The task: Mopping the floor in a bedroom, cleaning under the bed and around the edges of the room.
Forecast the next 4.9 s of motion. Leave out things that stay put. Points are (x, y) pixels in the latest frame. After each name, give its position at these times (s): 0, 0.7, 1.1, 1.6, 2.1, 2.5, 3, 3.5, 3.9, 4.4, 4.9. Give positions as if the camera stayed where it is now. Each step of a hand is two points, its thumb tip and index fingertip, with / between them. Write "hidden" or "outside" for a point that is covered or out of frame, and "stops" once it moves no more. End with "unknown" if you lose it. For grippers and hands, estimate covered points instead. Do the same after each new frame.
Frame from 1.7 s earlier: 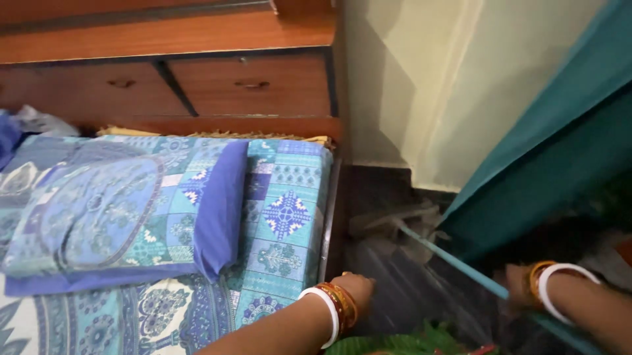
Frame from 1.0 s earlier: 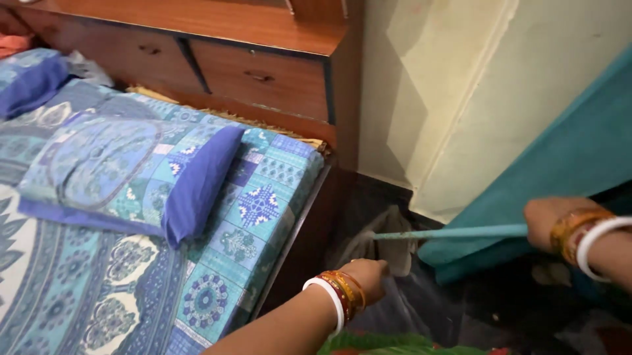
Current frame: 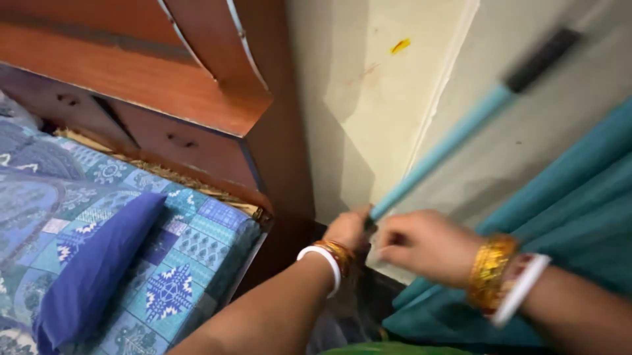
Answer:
mop with light blue handle: (395, 195) (387, 192) (470, 214) (454, 233) (493, 233) (432, 235) (462, 286) outside outside outside outside
left hand: (375, 228)/(374, 216) (361, 220)/(359, 210) (460, 235)/(445, 233) (430, 245)/(420, 244) (483, 248)/(473, 244) (417, 250)/(408, 247) (455, 305)/(445, 296) outside outside outside outside
right hand: (385, 247)/(386, 240) (460, 105)/(458, 100) outside (599, 162)/(618, 183) outside (631, 135)/(616, 173) outside outside unknown

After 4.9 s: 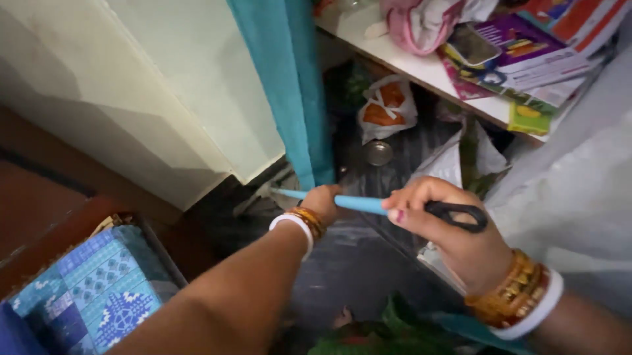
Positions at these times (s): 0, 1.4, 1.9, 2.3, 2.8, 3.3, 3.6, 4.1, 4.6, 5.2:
mop with light blue handle: (348, 202) (379, 245) (414, 275) outside outside (406, 328) outside outside outside outside
left hand: (350, 213)/(343, 204) (370, 237)/(368, 233) (403, 264)/(396, 254) outside outside (391, 315)/(389, 308) outside/(427, 345) outside outside outside
right hand: (402, 215)/(412, 223) (424, 283)/(435, 289) (481, 325)/(485, 332) outside outside outside/(450, 353) outside outside outside outside

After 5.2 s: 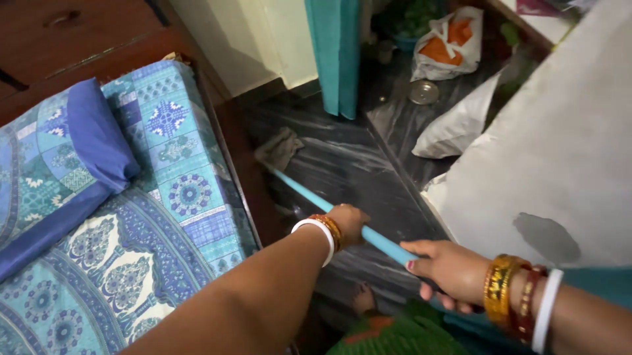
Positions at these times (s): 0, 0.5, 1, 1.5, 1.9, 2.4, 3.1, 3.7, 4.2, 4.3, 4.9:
mop with light blue handle: (367, 234) (499, 351) (532, 272) (406, 161) (461, 192) outside (558, 305) (593, 321) outside outside outside
left hand: (366, 243)/(364, 230) outside (510, 267)/(514, 265) (396, 164)/(401, 161) (456, 205)/(450, 193) outside (515, 292)/(518, 278) (531, 302)/(525, 278) outside outside outside/(581, 349)
right hand: (412, 266)/(403, 245) outside outside (461, 197)/(452, 185) (575, 225)/(543, 228) unknown

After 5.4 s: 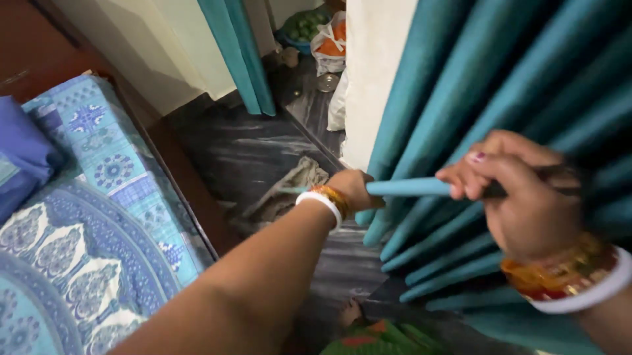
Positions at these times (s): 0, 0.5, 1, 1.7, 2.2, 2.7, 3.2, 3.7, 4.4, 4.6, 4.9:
mop with light blue handle: (380, 188) outside (390, 225) (293, 177) (441, 316) outside outside outside outside outside outside
left hand: (382, 207)/(374, 195) outside/(498, 344) (380, 228)/(374, 225) (294, 186)/(288, 181) (422, 306)/(401, 296) outside (434, 352)/(424, 345) outside outside outside outside/(487, 352)
right hand: (487, 154)/(485, 183) outside (526, 201)/(525, 223) (336, 149)/(337, 163) (618, 323)/(617, 348) outside outside outside outside outside outside

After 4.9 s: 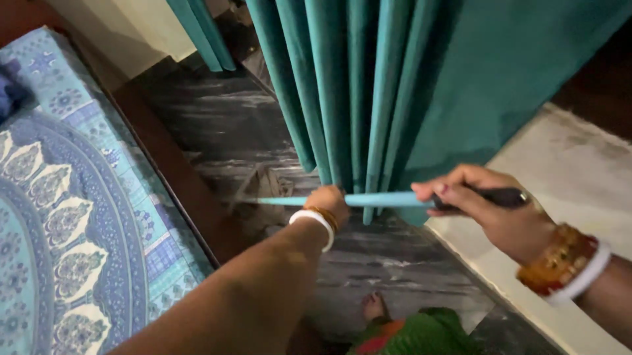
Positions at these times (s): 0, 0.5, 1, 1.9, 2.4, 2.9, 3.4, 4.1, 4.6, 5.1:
mop with light blue handle: (357, 200) (395, 190) (564, 334) (443, 253) (539, 352) outside outside outside outside outside
left hand: (343, 202)/(341, 203) (374, 190)/(372, 188) (493, 294)/(488, 286) (406, 239)/(402, 233) (470, 309)/(463, 297) outside outside outside/(447, 354) outside outside
right hand: (450, 187)/(440, 200) (506, 175)/(494, 185) outside (594, 327)/(574, 334) outside unknown

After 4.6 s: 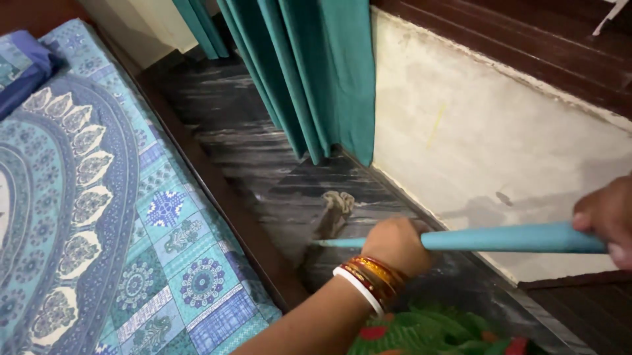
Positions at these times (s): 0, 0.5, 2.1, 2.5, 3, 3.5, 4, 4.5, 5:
mop with light blue handle: (431, 241) (355, 204) (473, 272) (449, 238) (385, 175) (334, 183) (415, 269) outside (454, 282)
left hand: (429, 245)/(428, 241) (357, 214)/(353, 210) (475, 283)/(470, 268) (444, 247)/(446, 242) (375, 187)/(380, 184) (333, 199)/(323, 194) (405, 274)/(388, 268) outside (425, 273)/(420, 270)
right hand: (571, 235)/(575, 232) (439, 194)/(437, 198) outside outside (503, 132)/(505, 139) (394, 161)/(389, 172) (549, 264)/(537, 277) outside (626, 326)/(604, 337)

